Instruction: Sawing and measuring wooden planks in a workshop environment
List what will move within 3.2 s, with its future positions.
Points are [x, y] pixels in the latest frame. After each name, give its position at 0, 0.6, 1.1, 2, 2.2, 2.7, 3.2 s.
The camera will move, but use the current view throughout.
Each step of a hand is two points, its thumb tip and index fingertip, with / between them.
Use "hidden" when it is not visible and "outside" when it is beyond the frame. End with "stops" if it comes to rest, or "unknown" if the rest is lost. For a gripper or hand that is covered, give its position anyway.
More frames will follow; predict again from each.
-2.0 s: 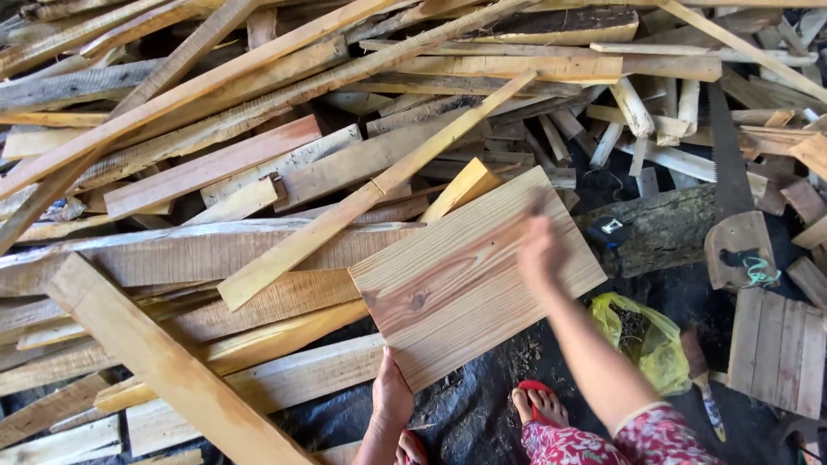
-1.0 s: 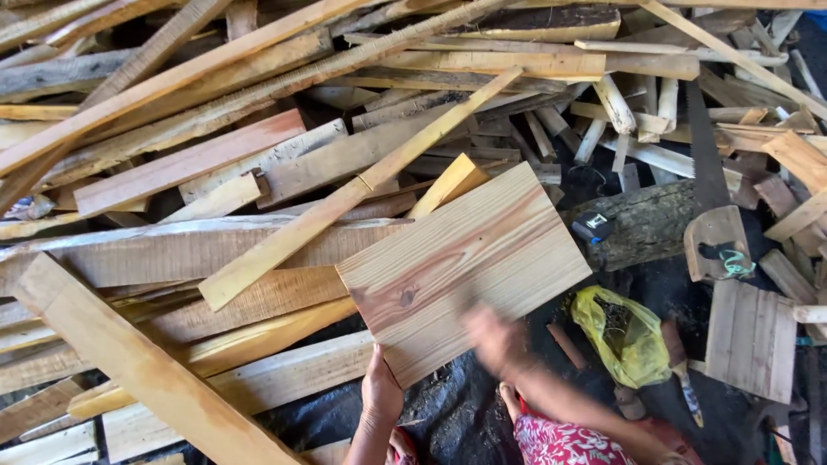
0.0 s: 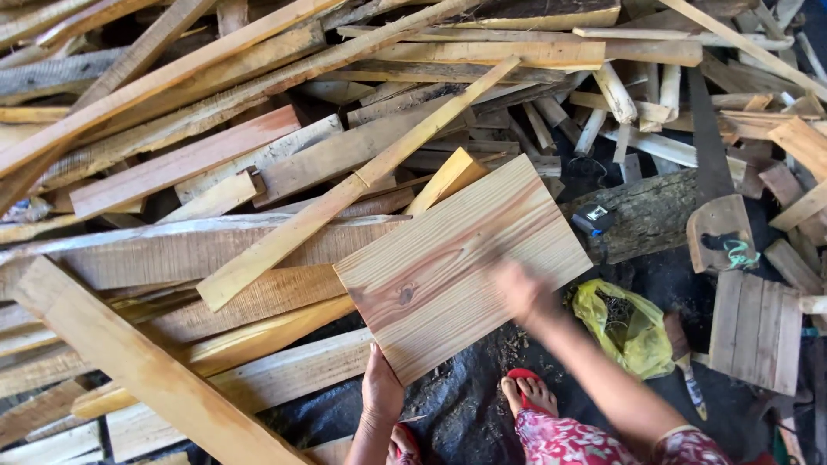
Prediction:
wide wooden panel with a knot: [463, 269] [463, 271] [463, 266] [463, 270] [459, 275] [456, 268] [436, 287]
folded brown sandpaper: [488, 252] [523, 198] [436, 223] [446, 270] [480, 256] [545, 231] [613, 281]
left hand: [375, 345]/[396, 330] [379, 344]/[397, 330] [380, 345]/[401, 332] [383, 351]/[399, 333] [382, 350]/[397, 334] [388, 347]/[395, 335] [350, 365]/[354, 361]
right hand: [505, 262]/[490, 260] [518, 224]/[515, 230] [445, 249]/[444, 257] [470, 289]/[466, 300] [494, 282]/[494, 283] [541, 260]/[541, 259] [614, 301]/[622, 286]

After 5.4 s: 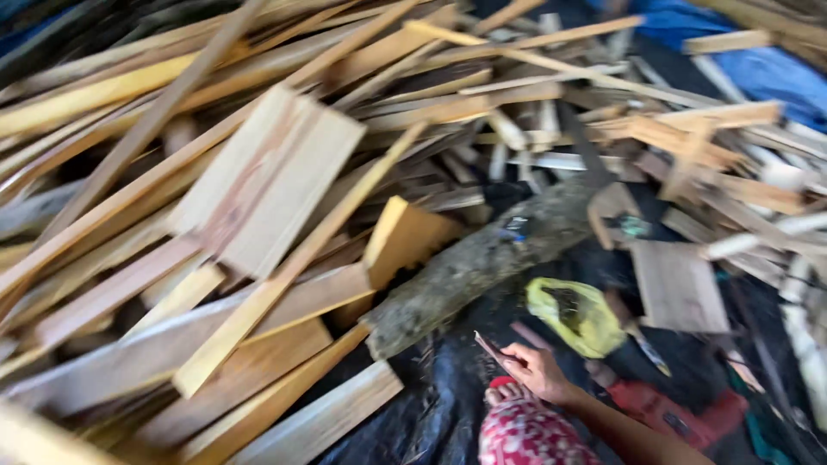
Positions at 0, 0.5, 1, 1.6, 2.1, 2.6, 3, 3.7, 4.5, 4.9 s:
folded brown sandpaper: [491, 351] [524, 332] [542, 355] [542, 355] [542, 355] [542, 355] [542, 355] hidden hidden hidden
long orange-brown plank: hidden hidden [380, 278] [391, 300] [381, 323] [377, 327] [377, 326] [390, 311] stops
blue and black tape measure: [516, 229] [516, 229] [516, 229] [542, 255] [571, 268] [526, 261] [506, 272] [472, 317] [448, 329] [456, 336]
right hand: [508, 366]/[503, 356] [532, 347]/[534, 335] [526, 288]/[535, 288] [539, 259]/[537, 253] [583, 276]/[570, 247] [539, 269]/[521, 249] [519, 291]/[500, 250] [486, 353]/[473, 291] [483, 354]/[470, 310] [480, 363]/[472, 326]

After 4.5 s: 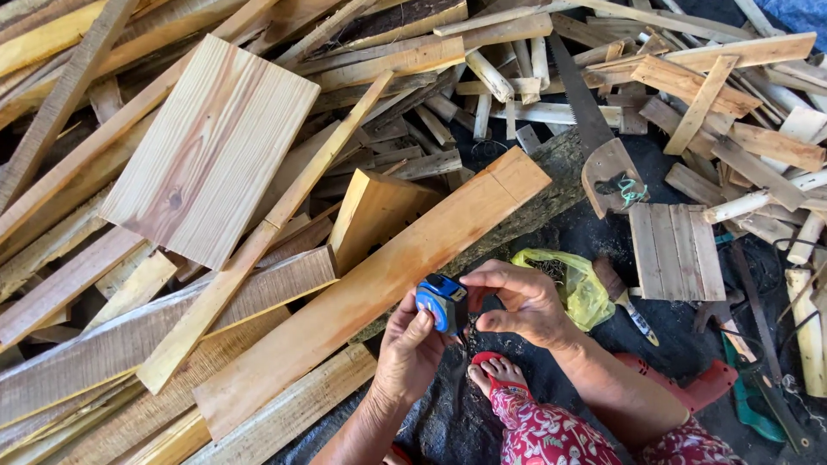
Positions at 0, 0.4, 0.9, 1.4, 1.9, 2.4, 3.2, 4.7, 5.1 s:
blue and black tape measure: [441, 304] [448, 312] [455, 321] [453, 327] [446, 321] [438, 316] [442, 331] [457, 314] [457, 300]
left hand: [428, 315]/[432, 292] [439, 327]/[445, 288] [457, 348]/[447, 298] [444, 339]/[451, 304] [434, 329]/[448, 318] [449, 343]/[424, 306] [466, 349]/[441, 315] [410, 300]/[448, 307] [434, 309]/[442, 282]
right hand: [478, 332]/[465, 284] [475, 341]/[466, 302] [483, 329]/[481, 321] [473, 308]/[467, 306] [469, 291]/[456, 283] [471, 293]/[467, 291] [474, 323]/[486, 327] [477, 292]/[462, 287] [494, 286]/[452, 282]

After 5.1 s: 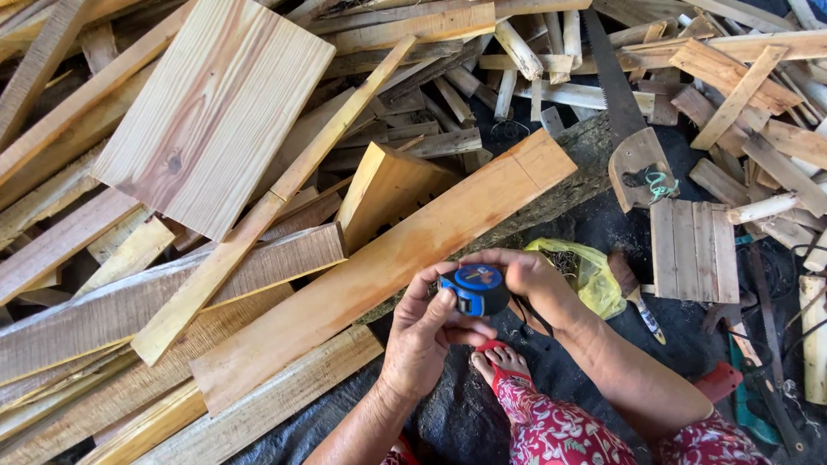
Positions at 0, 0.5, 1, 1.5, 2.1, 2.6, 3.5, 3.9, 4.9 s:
blue and black tape measure: [474, 288] [472, 286] [463, 277] [457, 284] [448, 284] [450, 292] [471, 312] [462, 309] [441, 290]
left hand: [447, 295]/[456, 266] [467, 313]/[452, 274] [451, 300]/[445, 268] [445, 305]/[441, 250] [436, 299]/[439, 267] [460, 324]/[457, 266] [482, 369]/[476, 285] [480, 343]/[469, 285] [436, 295]/[431, 260]
right hand: [515, 276]/[465, 267] [506, 253]/[466, 266] [493, 248]/[467, 277] [481, 265]/[471, 280] [501, 301]/[496, 213] [466, 314]/[472, 289] [506, 292]/[517, 303] [493, 283]/[500, 291] [470, 309]/[477, 301]

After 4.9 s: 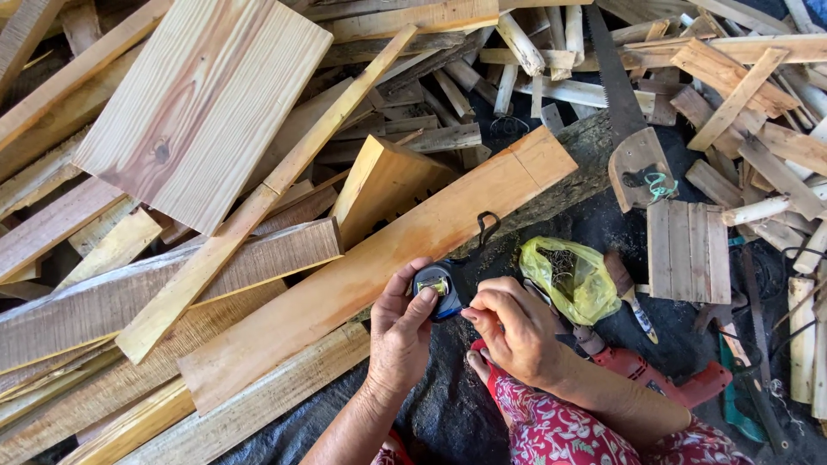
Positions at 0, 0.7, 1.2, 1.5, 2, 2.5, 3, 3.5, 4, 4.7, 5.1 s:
blue and black tape measure: [437, 291] [436, 286] [439, 304] [432, 311] [442, 313] [434, 316] [442, 318] [427, 309] [441, 321] [324, 307] [260, 345]
left hand: [432, 296]/[427, 260] [436, 278]/[433, 256] [441, 289]/[440, 275] [433, 294]/[439, 280] [471, 347]/[457, 292] [449, 341]/[455, 304] [466, 340]/[464, 306] [444, 337]/[421, 287] [461, 343]/[454, 307] [342, 323]/[329, 287] [293, 357]/[278, 320]
right hand: [466, 310]/[474, 303] [468, 288]/[465, 281] [469, 301]/[473, 298] [476, 324]/[482, 321] [471, 312]/[493, 315] [472, 310]/[481, 307] [471, 328]/[483, 333] [467, 323]/[476, 328] [473, 326]/[467, 318] [549, 286]/[545, 286] [628, 215]/[624, 213]

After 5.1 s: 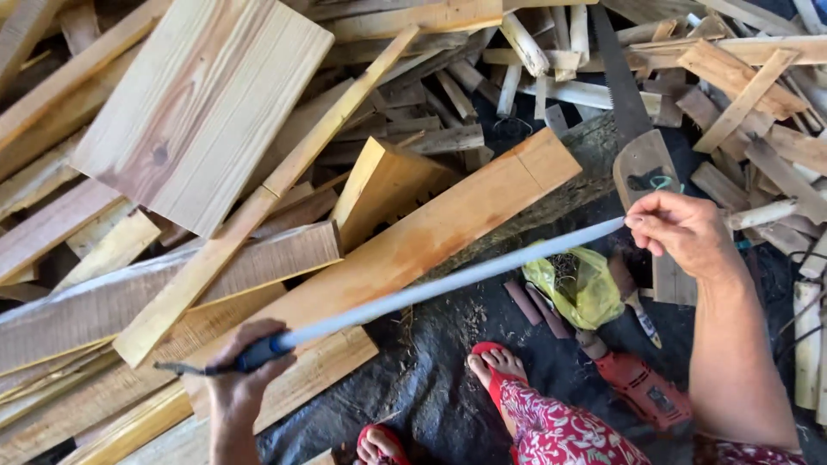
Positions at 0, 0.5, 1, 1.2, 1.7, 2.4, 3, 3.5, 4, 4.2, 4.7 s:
blue and black tape measure: [261, 353] [285, 370] [289, 338] [286, 343] [301, 349] [304, 347] [302, 333] [310, 327] [300, 339] [302, 340] [296, 333]
left hand: [294, 364]/[279, 327] [290, 364]/[295, 343] [287, 323]/[296, 311] [286, 328]/[297, 317] [301, 337]/[311, 325] [308, 335]/[310, 325] [311, 314]/[307, 313] [315, 318]/[312, 311] [312, 318]/[296, 319] [313, 320]/[296, 321] [313, 309]/[304, 317]
right hand: [634, 222]/[630, 220] [603, 199]/[593, 191] [580, 261]/[568, 256] [575, 268]/[565, 257] [604, 159]/[606, 165] [582, 128]/[581, 134] [566, 157]/[572, 159] [557, 158]/[558, 151] [550, 160]/[549, 158] [553, 160]/[555, 158] [557, 149]/[558, 146]

